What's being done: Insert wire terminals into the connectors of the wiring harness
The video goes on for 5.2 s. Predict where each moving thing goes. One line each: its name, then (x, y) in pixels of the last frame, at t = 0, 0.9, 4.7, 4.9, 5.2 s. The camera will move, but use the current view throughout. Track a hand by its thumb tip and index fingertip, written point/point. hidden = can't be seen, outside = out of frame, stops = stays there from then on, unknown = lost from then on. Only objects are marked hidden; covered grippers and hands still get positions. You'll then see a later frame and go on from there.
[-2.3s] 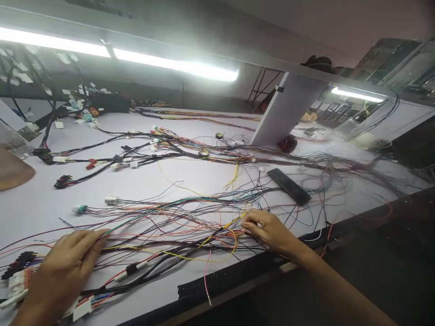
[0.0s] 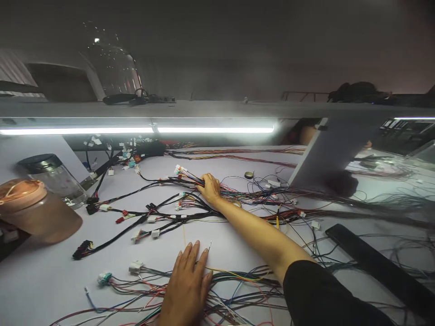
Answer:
black-taped wiring harness: (203, 185) (200, 172) (207, 179) stops
right hand: (196, 187)/(199, 181) (192, 171)/(193, 174) (283, 173)/(284, 171) (283, 186)/(286, 184) (286, 184)/(289, 182)

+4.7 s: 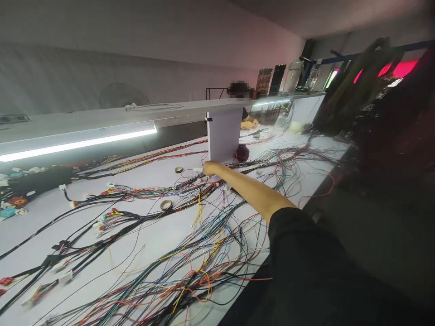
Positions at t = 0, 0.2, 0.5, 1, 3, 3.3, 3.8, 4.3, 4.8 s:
thin dark wires with white connectors: hidden hidden (207, 172) (179, 165) (231, 195) (225, 203) (224, 205) (212, 187) (205, 193)
right hand: (195, 163)/(197, 161) (202, 173)/(205, 171) (202, 170)/(205, 168) (165, 167)/(167, 157) (230, 186)/(229, 188) (218, 201)/(218, 201) (216, 204)/(214, 206) (209, 195)/(206, 190) (198, 199)/(197, 192)

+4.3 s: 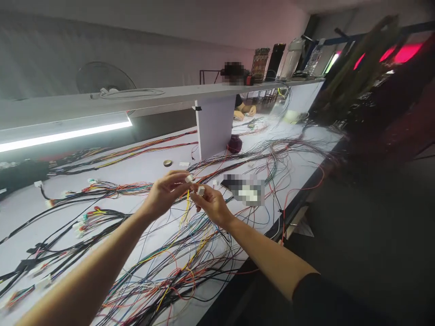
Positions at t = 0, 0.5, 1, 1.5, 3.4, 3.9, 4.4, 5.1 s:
thin dark wires with white connectors: (196, 187) (187, 196) (222, 166) (250, 153) (10, 230) (115, 156) hidden (96, 41)
left hand: (191, 185)/(191, 177) (184, 207)/(182, 178) (162, 205)/(164, 196) (130, 207)/(135, 198) unknown
right hand: (192, 197)/(191, 190) (178, 204)/(179, 195) (218, 162)/(218, 163) (257, 146)/(252, 144) (165, 178)/(174, 184) (202, 140)/(205, 144) unknown

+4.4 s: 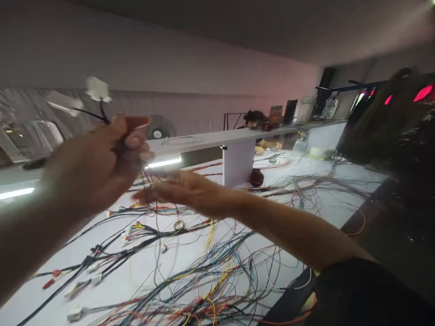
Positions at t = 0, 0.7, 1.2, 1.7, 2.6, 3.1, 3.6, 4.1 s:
thin dark wires with white connectors: (139, 163) (174, 117) (169, 143) stops
thin dark wires with white connectors: hidden hidden hidden hidden (212, 195) (195, 199) (165, 207) (177, 206)
left hand: (128, 114)/(144, 114) (145, 129)/(145, 136) (132, 142)/(118, 152) (149, 223)/(145, 225) (172, 278)/(173, 276) (160, 245)/(158, 241) (170, 213)/(169, 209) (176, 207)/(176, 197)
right hand: (154, 186)/(148, 192) (199, 109)/(194, 111) (186, 133)/(187, 133) (180, 244)/(176, 242) (206, 205)/(209, 201) (191, 200)/(193, 198) (158, 210)/(161, 207) (175, 212)/(175, 215)

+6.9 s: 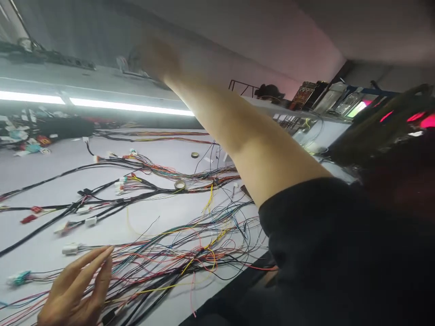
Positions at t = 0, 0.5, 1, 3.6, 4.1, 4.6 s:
thin dark wires with white connectors: (146, 68) (162, 74) (179, 82) hidden hidden hidden

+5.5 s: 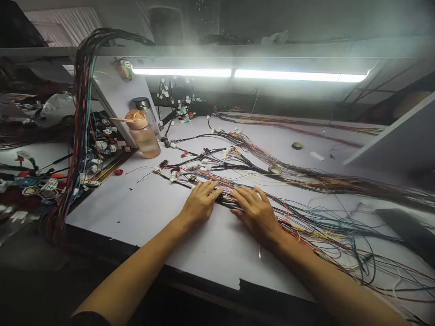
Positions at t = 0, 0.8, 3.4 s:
loose multicolored wiring harness: (228, 195) (237, 203) (242, 204)
left hand: (212, 198)/(222, 190) (200, 200)/(203, 201) unknown
right hand: (234, 207)/(232, 195) (216, 248)/(220, 250) unknown

